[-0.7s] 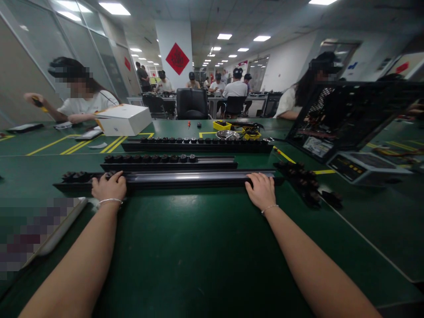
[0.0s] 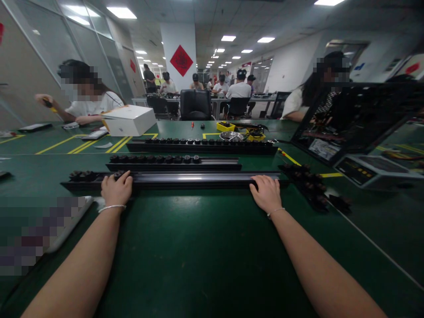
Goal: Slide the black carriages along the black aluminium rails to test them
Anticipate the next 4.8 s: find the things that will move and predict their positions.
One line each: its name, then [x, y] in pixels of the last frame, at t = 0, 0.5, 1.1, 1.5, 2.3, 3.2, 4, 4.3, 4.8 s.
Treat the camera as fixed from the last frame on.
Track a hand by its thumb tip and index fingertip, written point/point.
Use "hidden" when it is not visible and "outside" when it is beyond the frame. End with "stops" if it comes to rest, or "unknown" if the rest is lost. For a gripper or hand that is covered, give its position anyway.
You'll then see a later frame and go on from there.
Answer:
black wheeled carriage: [119, 175] [120, 176] [121, 175] [123, 175] [125, 175] [130, 174] [133, 175] stops
left hand: [130, 176]/[127, 172] [129, 175]/[128, 172] [130, 175]/[130, 172] [130, 175]/[131, 173] [133, 176]/[134, 173] [136, 176]/[138, 173] [140, 177]/[140, 174] stops

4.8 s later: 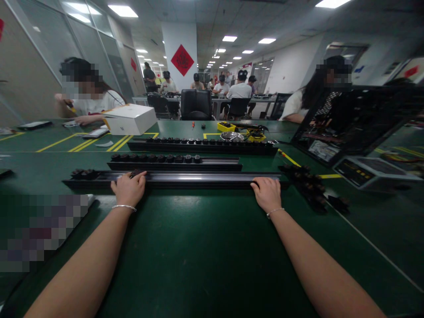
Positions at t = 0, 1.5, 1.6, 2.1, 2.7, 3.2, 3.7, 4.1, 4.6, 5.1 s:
black wheeled carriage: [136, 174] [137, 174] [137, 173] [138, 174] [141, 174] [143, 174] [145, 173] [146, 173] stops
left hand: [143, 176]/[144, 173] [146, 176]/[144, 173] [146, 175]/[144, 173] [146, 176]/[145, 174] [148, 176]/[149, 175] [151, 177]/[152, 175] [151, 177]/[153, 174] [152, 177]/[153, 174] stops

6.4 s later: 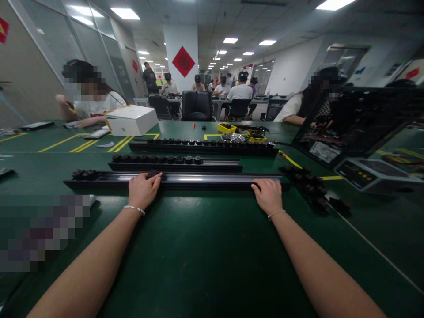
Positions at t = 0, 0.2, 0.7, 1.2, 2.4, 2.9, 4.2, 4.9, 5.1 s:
black wheeled carriage: [152, 175] [153, 175] [155, 175] [157, 175] [162, 176] hidden [169, 176] [173, 175] [174, 175]
left hand: [159, 178]/[159, 174] [159, 178]/[160, 174] [161, 178]/[161, 175] [163, 180]/[163, 175] [173, 185]/[167, 174] unknown

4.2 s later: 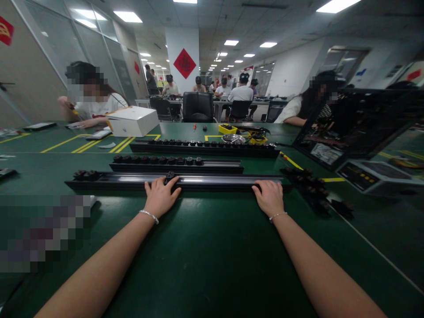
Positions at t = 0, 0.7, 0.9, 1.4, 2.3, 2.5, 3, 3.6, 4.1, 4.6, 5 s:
black wheeled carriage: [170, 177] [174, 176] [175, 176] [177, 178] [181, 178] [183, 178] [186, 178] [188, 177] [190, 178] [191, 177] [193, 178]
left hand: [179, 188]/[177, 177] [180, 189]/[180, 178] [180, 189]/[180, 178] [177, 188]/[172, 178] [178, 189]/[175, 179] [178, 189]/[176, 179] [179, 189]/[178, 180] [181, 190]/[180, 180] [182, 192]/[181, 180] [185, 193]/[184, 180] [185, 194]/[186, 180]

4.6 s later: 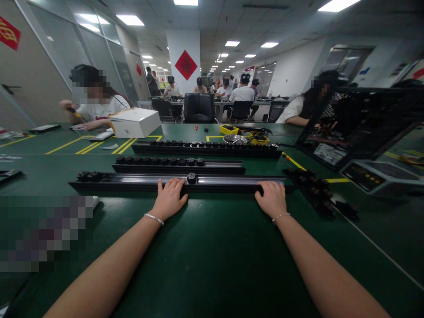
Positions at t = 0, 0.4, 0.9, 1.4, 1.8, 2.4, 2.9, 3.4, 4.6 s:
black wheeled carriage: [192, 178] [195, 179] [197, 179] [200, 179] [202, 179] [203, 179] [205, 178] [209, 178] [217, 177]
left hand: [186, 194]/[186, 181] [187, 195]/[187, 181] [191, 193]/[189, 181] [194, 191]/[194, 184] stops
right hand: [258, 191]/[257, 186] [258, 191]/[256, 186] [255, 191]/[255, 184] [225, 189]/[226, 179] [198, 179]/[203, 174] [200, 179]/[203, 175] [203, 179]/[205, 176] [206, 179]/[209, 175] [214, 180]/[216, 173]

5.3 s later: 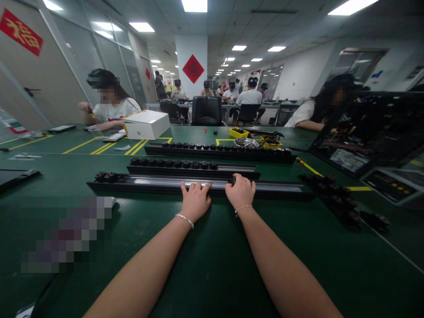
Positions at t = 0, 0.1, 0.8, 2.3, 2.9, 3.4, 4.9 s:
black wheeled carriage: [233, 181] [233, 181] [236, 181] [240, 182] [240, 182] [243, 181] [250, 181]
right hand: [232, 184]/[233, 176] [232, 184]/[233, 176] [235, 185]/[237, 175] [238, 184]/[243, 174] [238, 184]/[243, 174] [241, 185]/[243, 176] [249, 185]/[250, 176]

